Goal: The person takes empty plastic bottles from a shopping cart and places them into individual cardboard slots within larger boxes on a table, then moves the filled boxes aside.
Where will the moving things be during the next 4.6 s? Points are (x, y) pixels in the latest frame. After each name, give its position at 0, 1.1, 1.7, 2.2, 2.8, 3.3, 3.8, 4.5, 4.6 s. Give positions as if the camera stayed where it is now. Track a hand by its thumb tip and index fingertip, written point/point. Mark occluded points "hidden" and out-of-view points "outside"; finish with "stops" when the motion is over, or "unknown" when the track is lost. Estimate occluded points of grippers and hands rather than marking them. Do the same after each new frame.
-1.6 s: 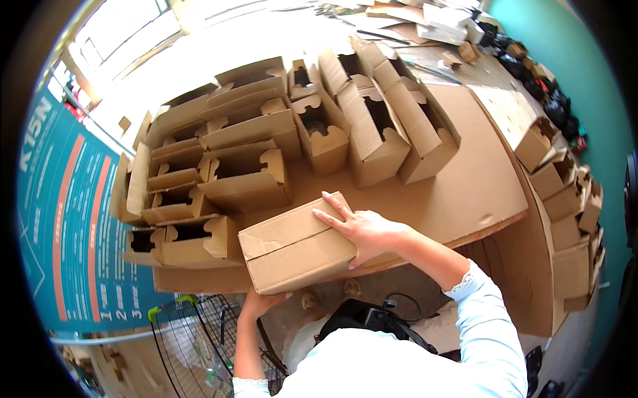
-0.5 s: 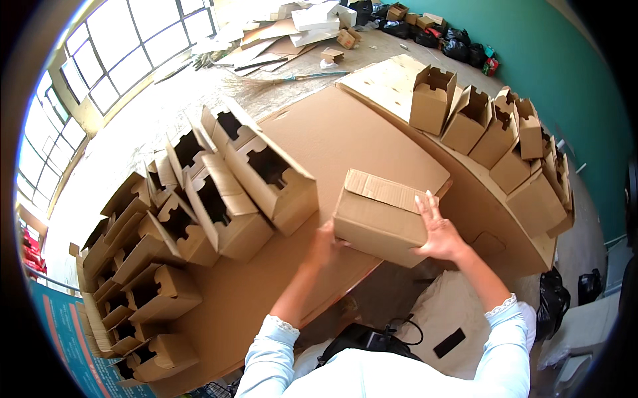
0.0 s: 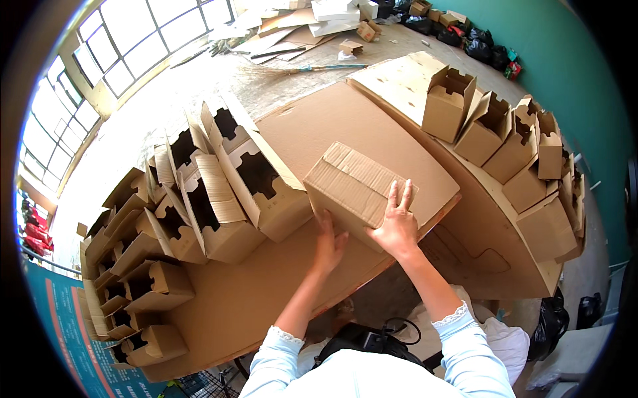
brown cardboard box: (359, 194) (269, 111) stops
brown cardboard box: (449, 102) (449, 102) (455, 105) (468, 117) (246, 341) (201, 328) (183, 330) (204, 313) (209, 307)
left hand: (340, 231)/(323, 207) (288, 309)/(280, 292) (290, 307)/(281, 291) (291, 309)/(282, 292) (224, 343)/(214, 330) (202, 370)/(185, 356) (195, 351)/(187, 336) outside outside
right hand: (367, 229)/(401, 180) (353, 94)/(364, 74) (440, 130)/(444, 112) (443, 163)/(445, 151) (308, 379)/(283, 378) (255, 321)/(218, 334) (251, 329)/(236, 309) (237, 307)/(226, 303) (238, 308)/(232, 302)

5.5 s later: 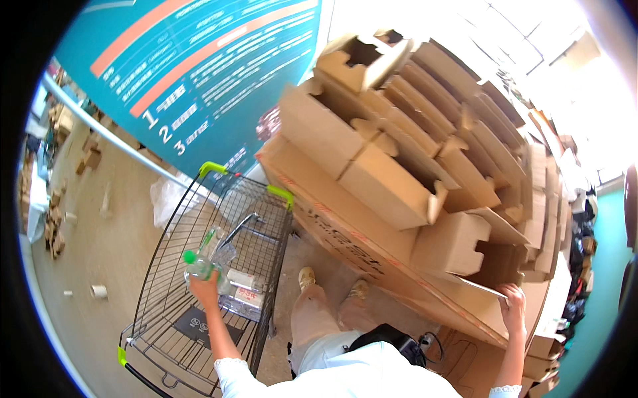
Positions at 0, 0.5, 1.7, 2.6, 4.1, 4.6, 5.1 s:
brown cardboard box: (471, 254) (478, 259) (482, 230) (488, 233) (494, 245) stops
clear plastic bottle with green cap: (204, 268) (536, 242) (460, 234) (460, 234) (460, 234) hidden hidden
clear plastic bottle with green cap: hidden hidden hidden (219, 274) (526, 230) (463, 239) (494, 239)
left hand: (215, 272)/(196, 268) (527, 278)/(525, 199) (489, 226)/(494, 210) (225, 288)/(210, 276) (513, 249)/(524, 217) (450, 254)/(453, 241) (475, 230)/(470, 198)
right hand: (500, 298)/(499, 290) (483, 295)/(490, 280) (486, 282)/(486, 273) (518, 273)/(517, 274) (488, 289)/(493, 278) (481, 288)/(487, 277) (502, 263)/(507, 257)

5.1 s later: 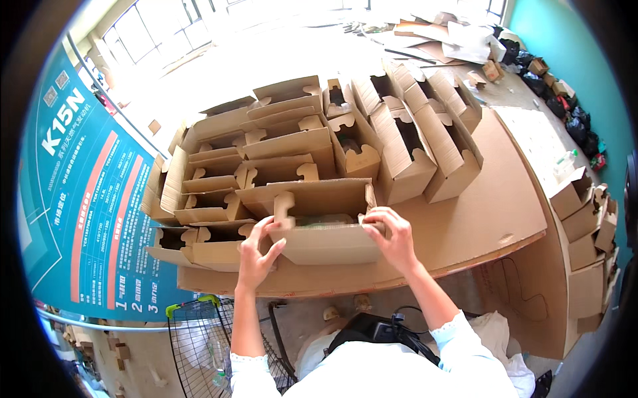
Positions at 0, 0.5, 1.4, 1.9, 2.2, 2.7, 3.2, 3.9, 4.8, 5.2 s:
brown cardboard box: (324, 224) (317, 222) (326, 226) (338, 229) (396, 239) (485, 227) (493, 189) (477, 162) (484, 160) (484, 160)
left hand: (285, 239)/(270, 217) (287, 233)/(279, 224) (287, 259)/(280, 234) (319, 261)/(313, 246) (363, 269)/(358, 244) (449, 253)/(445, 223) (465, 204)/(455, 186) (424, 247)/(424, 241) (441, 264)/(450, 248) (446, 267)/(454, 248)
right hand: (363, 229)/(368, 217) (360, 230)/(375, 186) (357, 247)/(335, 189) (374, 259)/(356, 204) (429, 264)/(417, 210) (509, 249)/(509, 203) (498, 213)/(515, 181) (462, 173)/(488, 153) (599, 200)/(603, 195) (601, 235)/(603, 235)

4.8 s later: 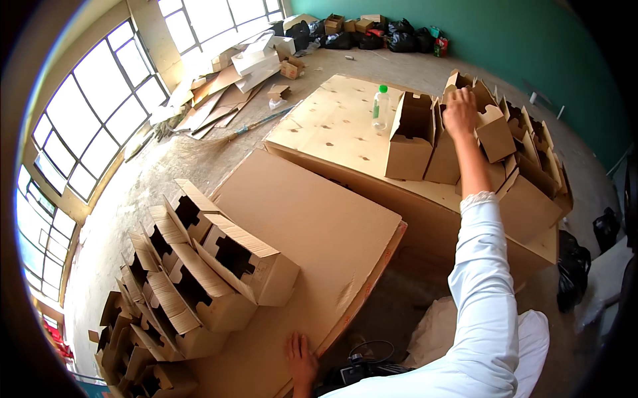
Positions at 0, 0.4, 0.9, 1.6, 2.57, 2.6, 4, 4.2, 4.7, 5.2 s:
narrow brown cardboard box: (490, 124) (499, 117) (429, 246) outside (226, 383) (225, 387) outside outside outside outside
left hand: (311, 352)/(304, 336) (316, 352)/(307, 335) (321, 342)/(310, 329) outside outside outside outside outside outside outside
right hand: (454, 108)/(456, 97) (492, 133)/(495, 129) unknown

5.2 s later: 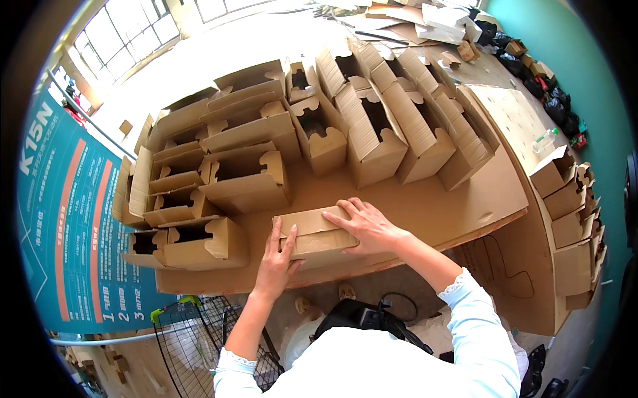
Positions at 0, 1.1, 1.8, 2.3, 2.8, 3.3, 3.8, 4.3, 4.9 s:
narrow brown cardboard box: (317, 236) (433, 185) stops
brown cardboard box: (551, 172) (551, 172) (551, 172) (555, 170) (554, 171) (554, 156) (299, 266) (296, 249) (306, 263)
left hand: (301, 263)/(297, 227) (398, 214)/(407, 187) (387, 253)/(393, 232) (394, 257)/(391, 234) (395, 260)/(392, 236) (406, 257)/(404, 237) unknown
right hand: (348, 251)/(326, 214) (413, 236)/(418, 211) (493, 257)/(506, 238) (546, 160)/(556, 162) (552, 161)/(550, 166) (588, 203)/(586, 197) (372, 257)/(372, 254) (347, 277)/(340, 260) (371, 281)/(357, 278)

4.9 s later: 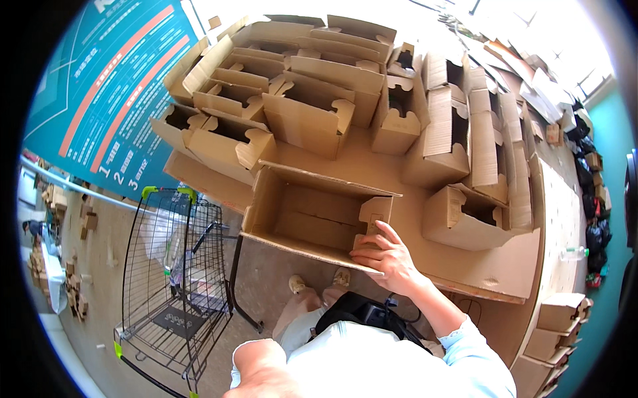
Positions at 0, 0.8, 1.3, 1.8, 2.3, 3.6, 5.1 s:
brown cardboard box: (319, 217) (383, 198) (428, 201) (409, 206) (404, 209) (359, 190) (362, 162)
clear plastic bottle with green label and cap: hidden (175, 252) (175, 252) (179, 256) (187, 252) (371, 204) (355, 185)
left hand: outside (167, 264)/(168, 261) (184, 258)/(177, 252) (183, 259)/(179, 255) (196, 263)/(183, 256) (339, 216)/(366, 185) (302, 181)/(300, 145)
right hand: (367, 270)/(357, 259) (431, 243)/(445, 225) (462, 250)/(467, 239) (438, 252)/(450, 236) (440, 256)/(454, 240) (380, 258)/(378, 251) (384, 210)/(429, 174)

